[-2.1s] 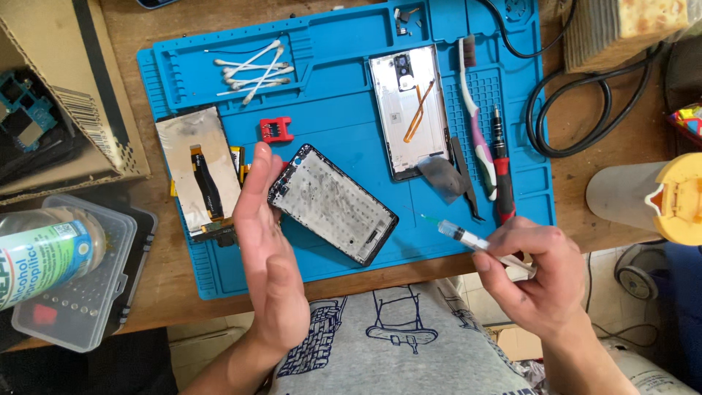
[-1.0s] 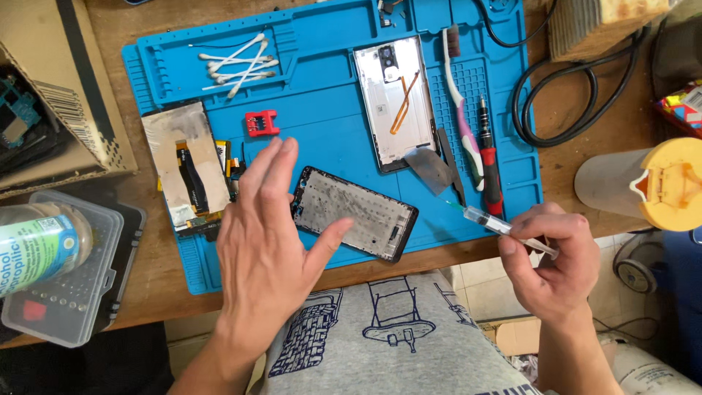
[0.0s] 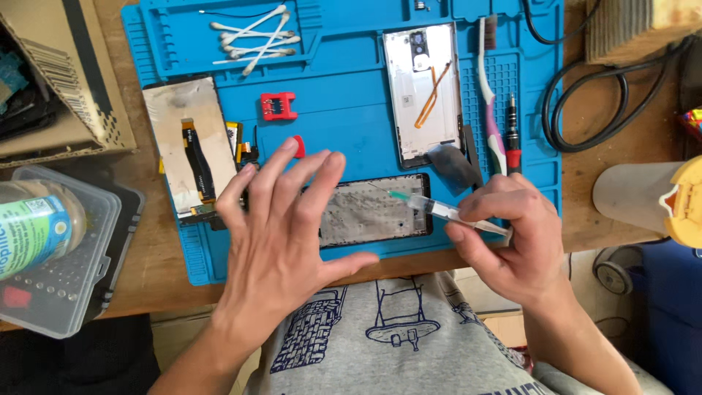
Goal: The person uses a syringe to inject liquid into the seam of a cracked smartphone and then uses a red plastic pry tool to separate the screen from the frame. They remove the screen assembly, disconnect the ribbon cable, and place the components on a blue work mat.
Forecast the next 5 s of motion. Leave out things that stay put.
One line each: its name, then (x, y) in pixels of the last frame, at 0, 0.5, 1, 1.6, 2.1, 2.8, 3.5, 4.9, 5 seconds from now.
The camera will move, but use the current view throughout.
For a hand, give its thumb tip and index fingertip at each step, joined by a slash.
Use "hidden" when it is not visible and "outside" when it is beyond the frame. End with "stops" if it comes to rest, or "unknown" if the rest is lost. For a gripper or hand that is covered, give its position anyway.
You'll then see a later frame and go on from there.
syringe with green needle hub: (444, 211) (378, 203) (379, 198) (403, 193) (403, 197) (429, 194) (480, 195) (375, 248) (377, 248)
left hand: (380, 258)/(336, 164) (319, 253)/(295, 222) (336, 245)/(280, 185) (336, 242)/(290, 180) (338, 246)/(293, 179) (338, 243)/(297, 180) (337, 246)/(301, 183) (304, 246)/(296, 181) (304, 242)/(296, 181)
right hand: (452, 224)/(471, 216) (383, 213)/(395, 201) (383, 207)/(396, 197) (410, 199)/(423, 192) (410, 204)/(424, 197) (437, 203)/(457, 196) (488, 202)/(511, 203) (387, 256)/(396, 249) (388, 256)/(398, 249)

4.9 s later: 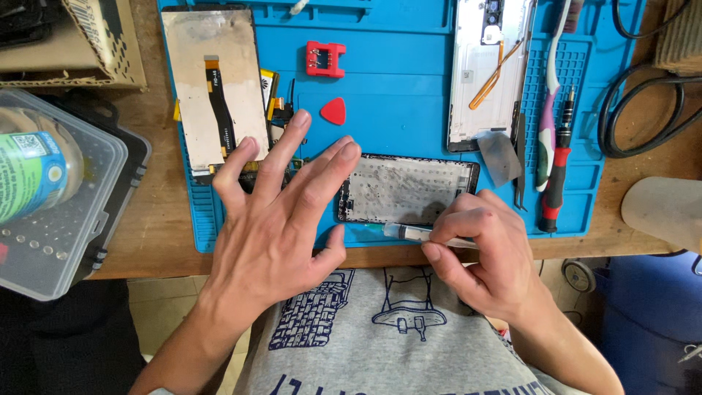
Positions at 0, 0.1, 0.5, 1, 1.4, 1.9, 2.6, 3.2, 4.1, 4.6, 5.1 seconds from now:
syringe with green needle hub: (417, 234) (419, 234) (425, 234) (428, 234) (448, 236) (480, 240) (510, 246) (501, 244) (526, 246) (549, 205) (439, 159)
black phone frame with metal plate: (407, 191) (408, 191) (408, 190) (408, 190) (408, 189) (410, 190) (415, 191) (415, 190) (413, 192) (415, 191) (421, 210)
left hand: (333, 222)/(349, 150) (334, 217)/(349, 150) (333, 216)/(349, 149) (334, 213)/(351, 149) (335, 217)/(351, 150) (339, 216)/(352, 152) (342, 217)/(352, 154) (342, 218)/(353, 155) (339, 218)/(352, 157) (341, 219)/(353, 159) (349, 235)/(368, 178)
right hand: (430, 244)/(439, 237) (431, 244)/(441, 238) (438, 242)/(449, 237) (441, 243)/(453, 238) (461, 244)/(477, 242) (493, 247)/(513, 246) (527, 252)/(546, 254) (516, 250)/(534, 249) (545, 251)/(568, 257) (566, 230)/(592, 227) (462, 142)/(518, 61)

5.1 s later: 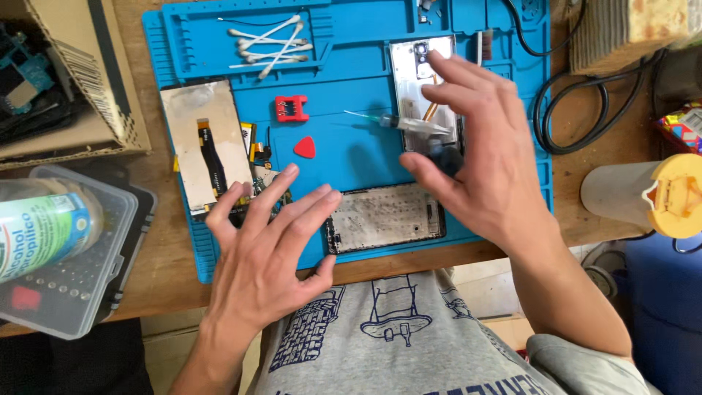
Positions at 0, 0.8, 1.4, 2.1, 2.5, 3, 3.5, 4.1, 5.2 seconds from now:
red triangular plastic pry pick: (305, 147) (305, 147) (305, 147) (305, 147) (305, 147) (305, 147) (305, 147) (305, 147) (291, 158)
left hand: (330, 250)/(336, 196) (338, 234)/(338, 245) (331, 231)/(338, 241) (333, 234)/(338, 242) (315, 238)/(335, 240) (393, 336)/(411, 256) (401, 283)/(411, 278) (235, 353)/(238, 316) (312, 267)/(292, 266)
right hand: (401, 155)/(428, 88) (520, 190)/(520, 182) (476, 197)/(499, 206) (471, 174)/(495, 190) (454, 194)/(479, 204) (386, 261)/(426, 238) (411, 248)/(433, 240) (351, 265)/(359, 256) (288, 167)/(291, 141)

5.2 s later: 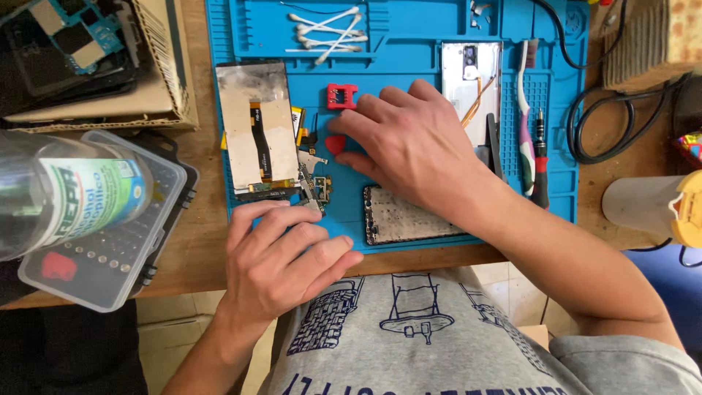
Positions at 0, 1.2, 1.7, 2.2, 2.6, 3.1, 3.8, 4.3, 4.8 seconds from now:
black phone frame with metal plate: (411, 216) (427, 216) (419, 222) (414, 223) stops
red triangular plastic pry pick: (335, 144) (507, 239) (476, 202) (463, 198) (461, 202) (460, 204) (457, 210) (459, 197) (455, 200)
left hand: (364, 249)/(342, 247) (450, 250)/(465, 183) (433, 250)/(460, 189) (420, 244)/(450, 188) (419, 248)/(447, 187) (417, 251)/(445, 186) (416, 248)/(445, 189) stops
right hand: (334, 152)/(340, 126) (513, 243)/(513, 232) (485, 207)/(487, 191) (474, 198)/(476, 193) (473, 201)/(472, 197) (472, 204)/(479, 206) (468, 209)/(478, 212) (467, 204)/(471, 191) (466, 206)/(471, 199)

